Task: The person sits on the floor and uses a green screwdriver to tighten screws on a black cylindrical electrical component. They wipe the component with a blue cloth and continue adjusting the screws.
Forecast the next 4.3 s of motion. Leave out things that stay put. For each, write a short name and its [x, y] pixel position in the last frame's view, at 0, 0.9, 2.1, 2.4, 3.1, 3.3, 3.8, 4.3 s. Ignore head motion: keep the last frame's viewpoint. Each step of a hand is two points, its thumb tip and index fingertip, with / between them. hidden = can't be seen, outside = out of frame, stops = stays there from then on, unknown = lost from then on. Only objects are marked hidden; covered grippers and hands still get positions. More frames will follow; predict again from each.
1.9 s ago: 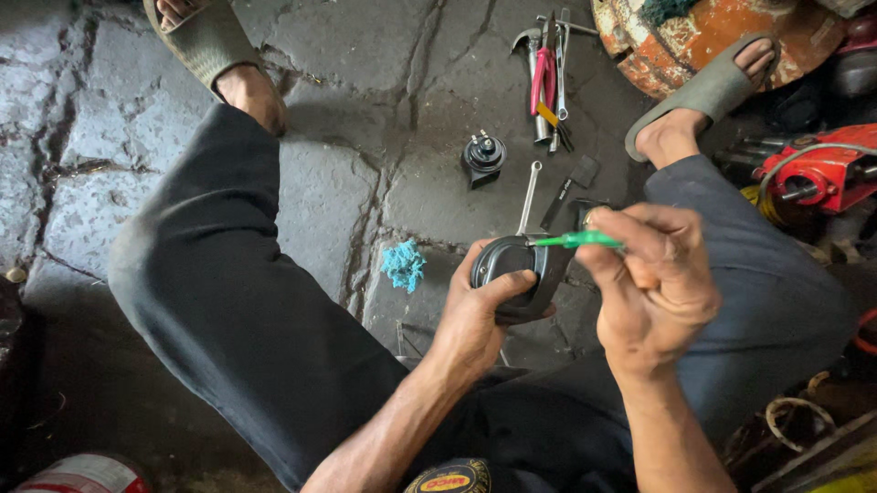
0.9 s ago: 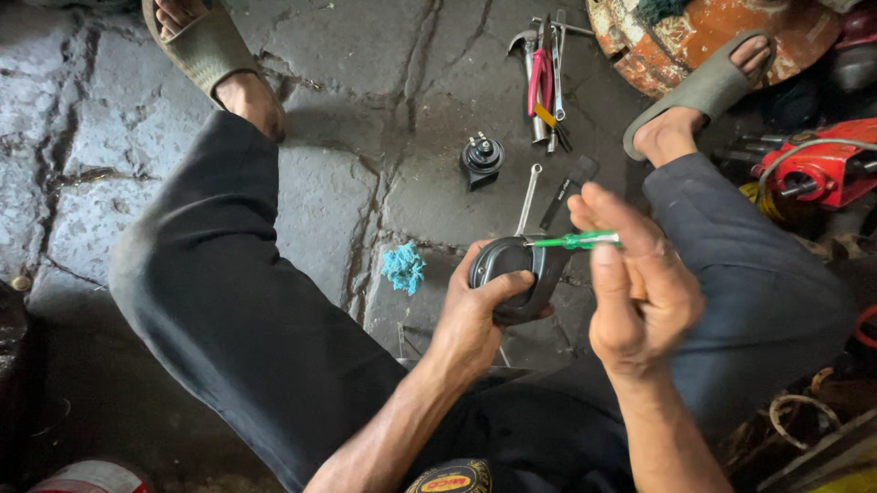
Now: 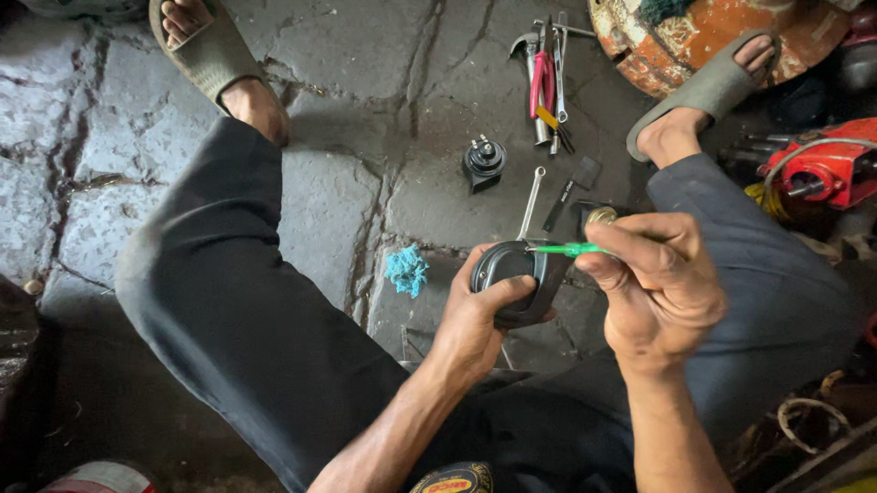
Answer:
black round horn: [518, 283] [517, 286] [529, 308] [528, 309] [524, 317] [512, 308] [506, 291] [515, 292]
green screwdriver: [573, 249] [621, 309] hidden hidden [556, 288] [578, 297] [624, 287] [594, 275]
small silver wrench: [532, 205] [544, 201] [547, 260] [544, 259] [557, 257] [566, 251] [529, 214] [540, 213]
left hand: [527, 282]/[516, 255] [529, 289]/[525, 252] [530, 316]/[534, 282] [528, 322]/[534, 282] [532, 336]/[541, 292] [524, 327]/[530, 279] [514, 281]/[513, 262] [527, 287]/[522, 266]
right hand: [576, 241]/[591, 220] [695, 205]/[665, 207] [558, 247]/[536, 248] [557, 245]/[534, 253] [577, 242]/[544, 251] [603, 232]/[565, 246] [619, 282]/[651, 255] [583, 270]/[625, 251]

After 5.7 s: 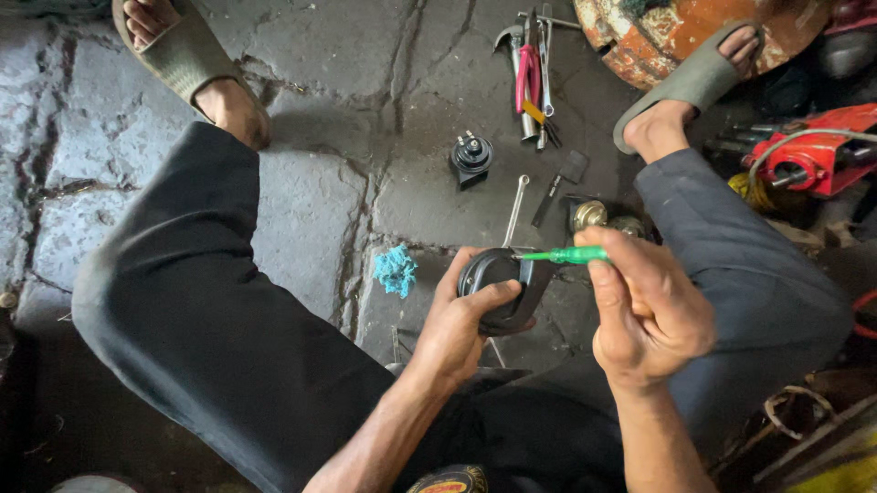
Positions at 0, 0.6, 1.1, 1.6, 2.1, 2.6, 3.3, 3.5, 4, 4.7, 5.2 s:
black round horn: [503, 290] [507, 290] [505, 289] [508, 292] [534, 322] [529, 328] [485, 308] [479, 302] [478, 295] [486, 287] [477, 293]
green screwdriver: [565, 255] [566, 263] [574, 256] [650, 257] [578, 261] [547, 291] [513, 285] [504, 285] [503, 262] hidden hidden
small silver wrench: [515, 214] [521, 213] [520, 212] [532, 212] [585, 233] [543, 271] [505, 267] [503, 264] [506, 237] [547, 211] [552, 263]
left hand: [513, 284]/[505, 265] [516, 284]/[508, 265] [516, 286]/[508, 264] [522, 290]/[517, 263] [542, 331]/[544, 292] [535, 334]/[540, 299] [489, 310]/[483, 282] [482, 310]/[468, 281] [494, 306]/[471, 275] [498, 292]/[473, 261] [499, 298]/[483, 260]
right hand: [593, 267]/[609, 236] [564, 268]/[589, 234] [593, 271]/[614, 231] [687, 219]/[697, 184] [602, 216]/[573, 216] [543, 259]/[520, 247] [496, 258]/[485, 263] [487, 235]/[481, 238] [494, 210]/[487, 209] [539, 227]/[526, 211] [524, 267]/[514, 248]

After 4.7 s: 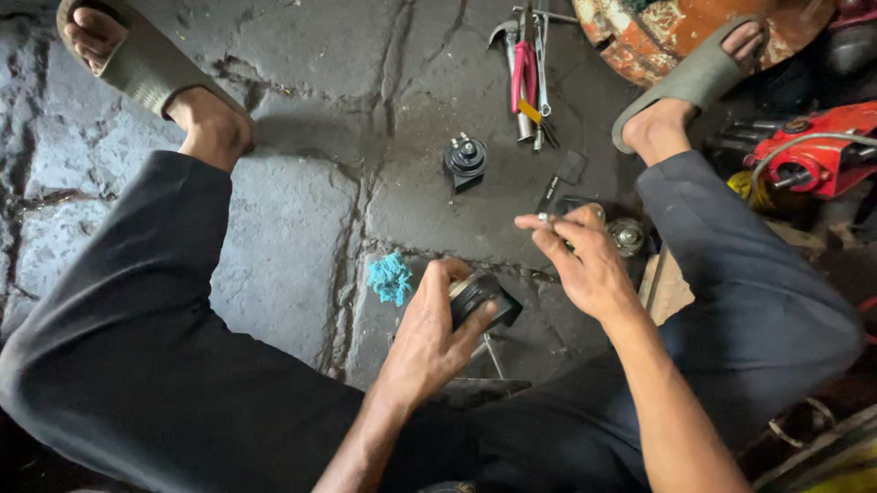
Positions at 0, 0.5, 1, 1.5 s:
small silver wrench: [544, 219] [550, 274] [559, 282] [537, 353]
left hand: [494, 307]/[468, 274] [495, 313]/[478, 273] [496, 323]/[485, 286] [494, 335]/[486, 289]
right hand: [535, 236]/[523, 219] [521, 278]/[510, 258] [585, 275]/[545, 287] [515, 348]/[512, 329]

